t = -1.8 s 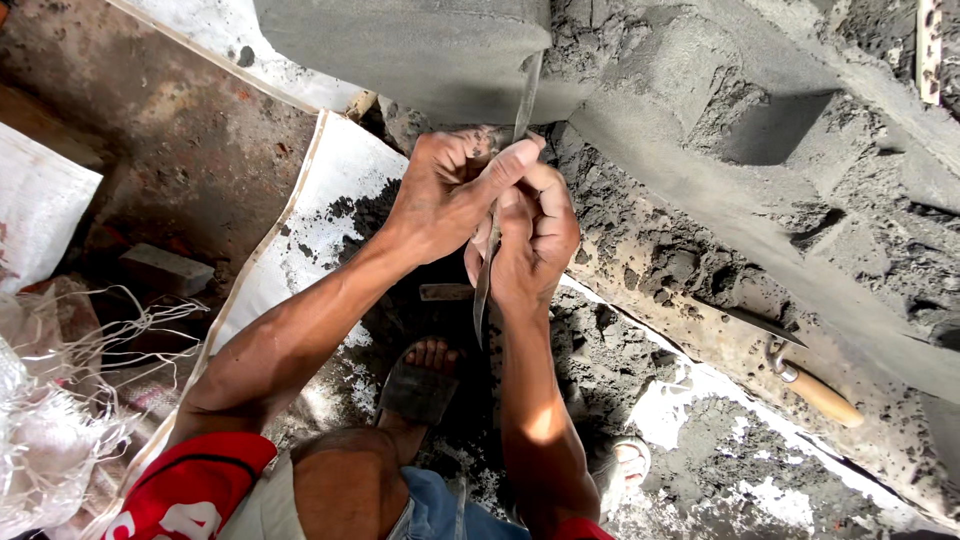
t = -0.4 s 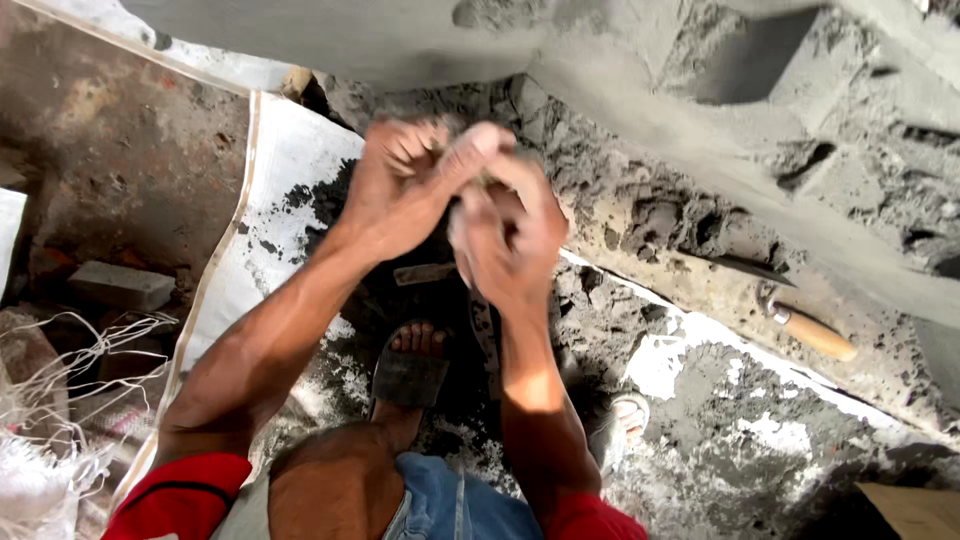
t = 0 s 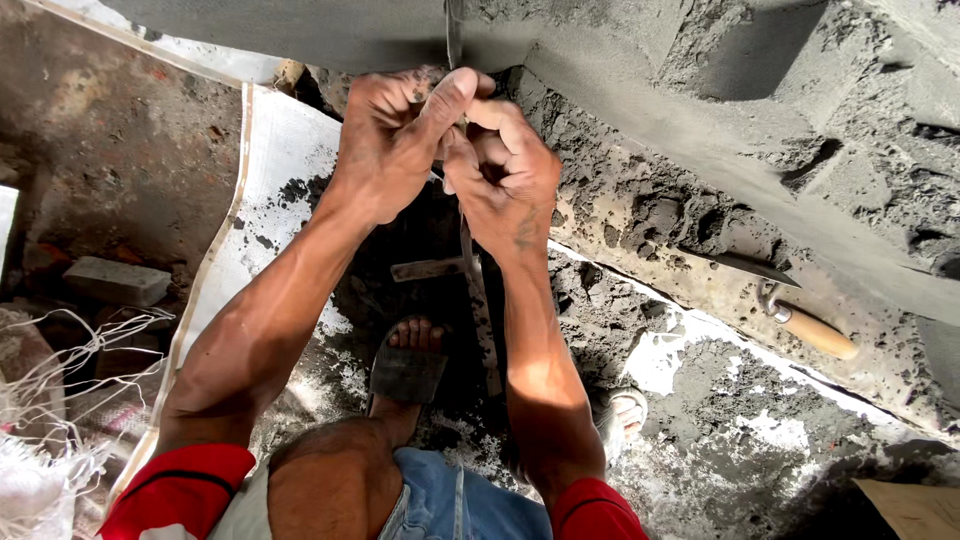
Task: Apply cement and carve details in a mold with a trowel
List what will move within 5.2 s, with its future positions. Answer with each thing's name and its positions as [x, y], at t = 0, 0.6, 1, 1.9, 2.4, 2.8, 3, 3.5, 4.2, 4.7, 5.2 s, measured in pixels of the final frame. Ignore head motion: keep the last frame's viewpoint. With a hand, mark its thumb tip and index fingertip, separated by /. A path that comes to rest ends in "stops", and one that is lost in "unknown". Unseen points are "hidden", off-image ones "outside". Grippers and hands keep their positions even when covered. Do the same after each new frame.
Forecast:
slim double-ended metal trowel: [458, 143] [481, 204] [485, 138] [479, 133] [500, 143] [493, 258] [533, 155] [496, 291] [550, 132] [548, 129] [556, 133]
left hand: [474, 85]/[492, 102] [500, 126]/[464, 185] [489, 87]/[501, 105] [479, 95]/[503, 103] [531, 82]/[535, 118] [523, 107]/[512, 160] [552, 114]/[530, 165] [493, 80]/[527, 121] [584, 80]/[590, 118] [571, 77]/[596, 101] [578, 80]/[603, 108]
right hand: [467, 141]/[460, 113] [481, 212]/[485, 185] [475, 143]/[483, 120] [473, 148]/[478, 128] [500, 133]/[503, 107] [491, 246]/[501, 217] [518, 169]/[531, 147] [495, 273]/[499, 250] [539, 141]/[550, 119] [537, 125]/[546, 113] [545, 134]/[561, 95]

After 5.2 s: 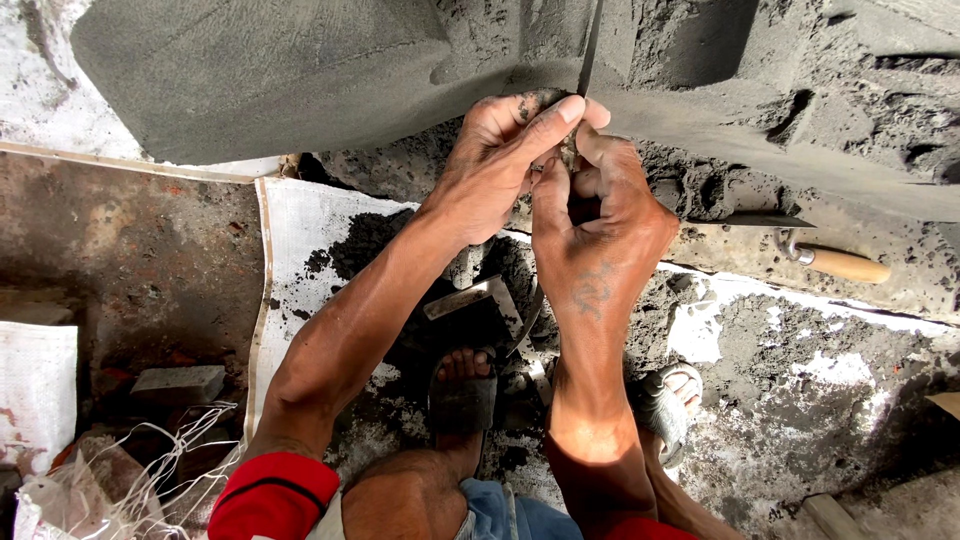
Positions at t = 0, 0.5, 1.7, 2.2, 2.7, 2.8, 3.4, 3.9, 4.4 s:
slim double-ended metal trowel: [569, 158] [572, 156] [538, 166] [524, 157] [535, 267] [616, 259] outside [583, 274] [582, 327]
left hand: [577, 109]/[603, 124] [580, 106]/[604, 121] [550, 98]/[568, 115] [531, 94]/[551, 100] [504, 140]/[535, 169] [491, 193]/[535, 220] [491, 270]/[511, 258] [519, 196]/[489, 143] [571, 263]/[564, 260]
right hand: [561, 162]/[566, 126] [561, 152]/[569, 134] [531, 143]/[540, 127] [519, 140]/[524, 117] [541, 250]/[541, 238] [598, 254]/[588, 247] outside [581, 283]/[574, 262] [591, 349]/[597, 325]

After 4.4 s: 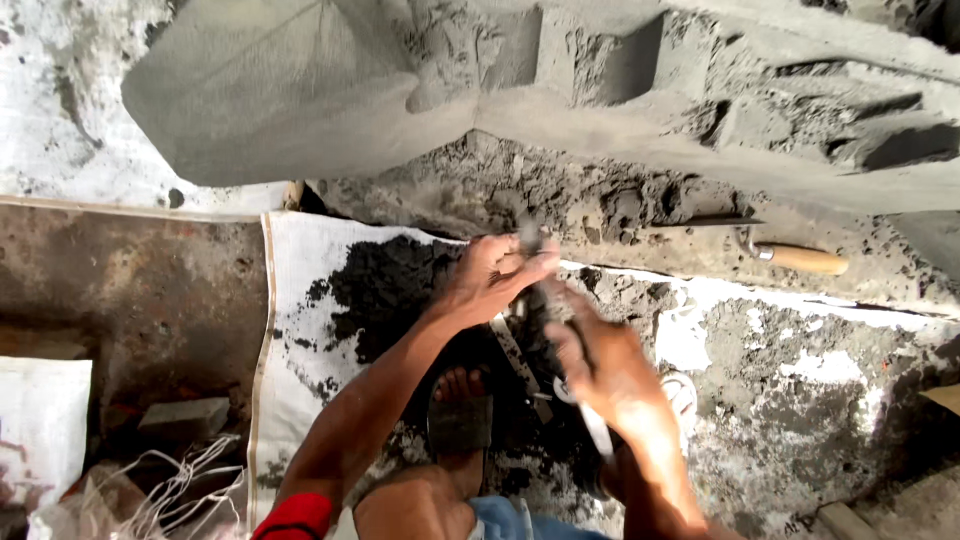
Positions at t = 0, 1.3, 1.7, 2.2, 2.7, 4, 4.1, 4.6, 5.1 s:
slim double-ended metal trowel: [558, 322] [519, 176] [522, 163] [531, 161] [542, 293] [540, 168] [549, 163] [551, 181] [589, 186]
left hand: [539, 259]/[535, 260] [524, 128]/[530, 123] [521, 117]/[537, 95] [531, 120]/[549, 108] [536, 164]/[550, 178] [557, 115]/[558, 137] [562, 115]/[545, 153] [572, 147]/[569, 156] [587, 161]/[583, 170]
right hand: [566, 340]/[572, 321] [521, 164]/[528, 122] [522, 156]/[538, 105] [533, 154]/[549, 107] [553, 296]/[547, 250] [544, 158]/[543, 114] [549, 155]/[545, 112] [560, 200]/[539, 179] [577, 172]/[588, 153]

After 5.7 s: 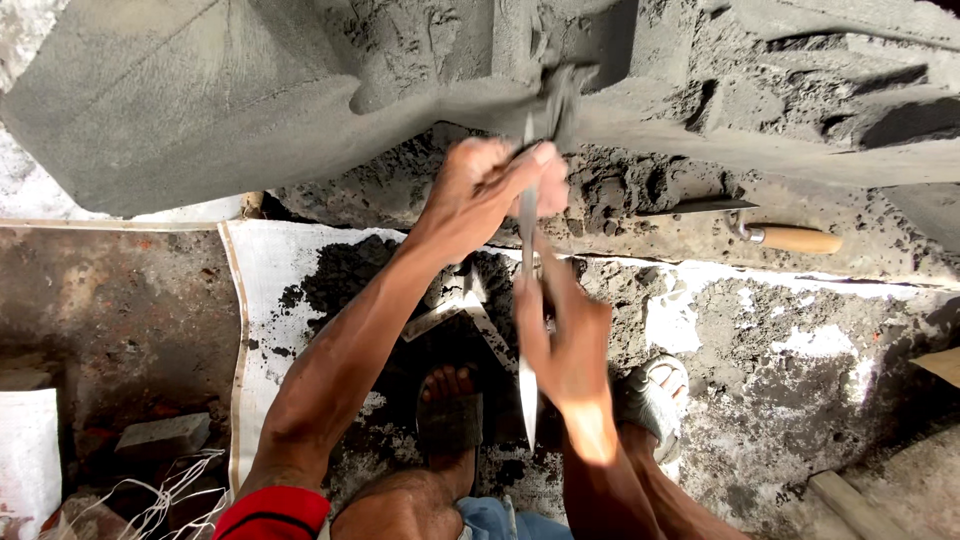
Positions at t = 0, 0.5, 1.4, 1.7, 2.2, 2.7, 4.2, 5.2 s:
slim double-ended metal trowel: [528, 278] [543, 295] outside outside outside outside [474, 313] [491, 316]
left hand: [540, 156]/[545, 164] [526, 227]/[536, 234] [494, 247]/[503, 259] [511, 266]/[514, 277] [517, 275]/[523, 293] [521, 284]/[522, 308] [482, 331]/[486, 323] [496, 346]/[491, 336]
right hand: [542, 269]/[541, 224] [548, 317]/[544, 281] outside outside outside outside [712, 42]/[625, 26] [696, 42]/[648, 47]

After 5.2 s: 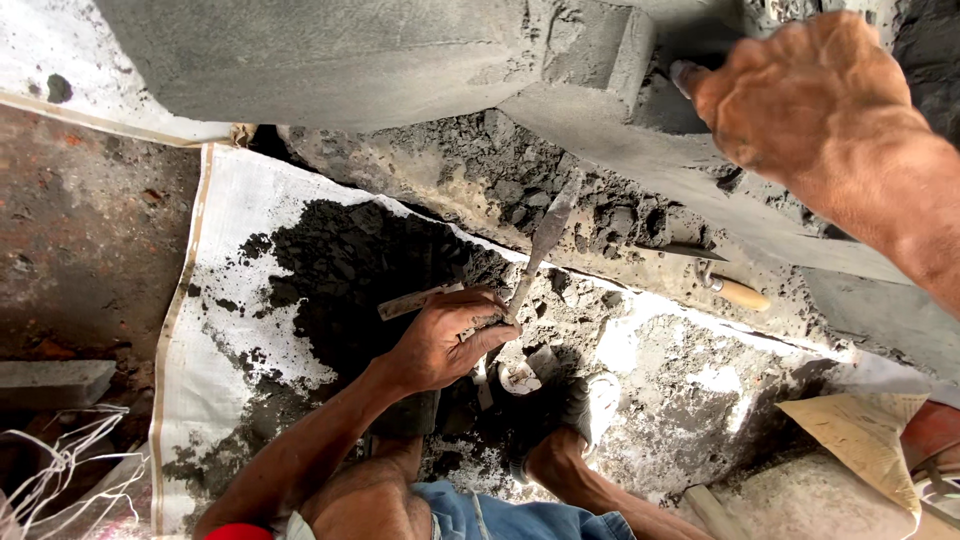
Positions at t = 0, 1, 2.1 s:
slim double-ended metal trowel: [513, 305] [621, 268] [562, 323]
left hand: [515, 335]/[507, 325] [580, 231]/[578, 215] [536, 261]/[528, 233]
right hand: [773, 103]/[722, 92] [609, 280]/[600, 285] [550, 326]/[556, 309]

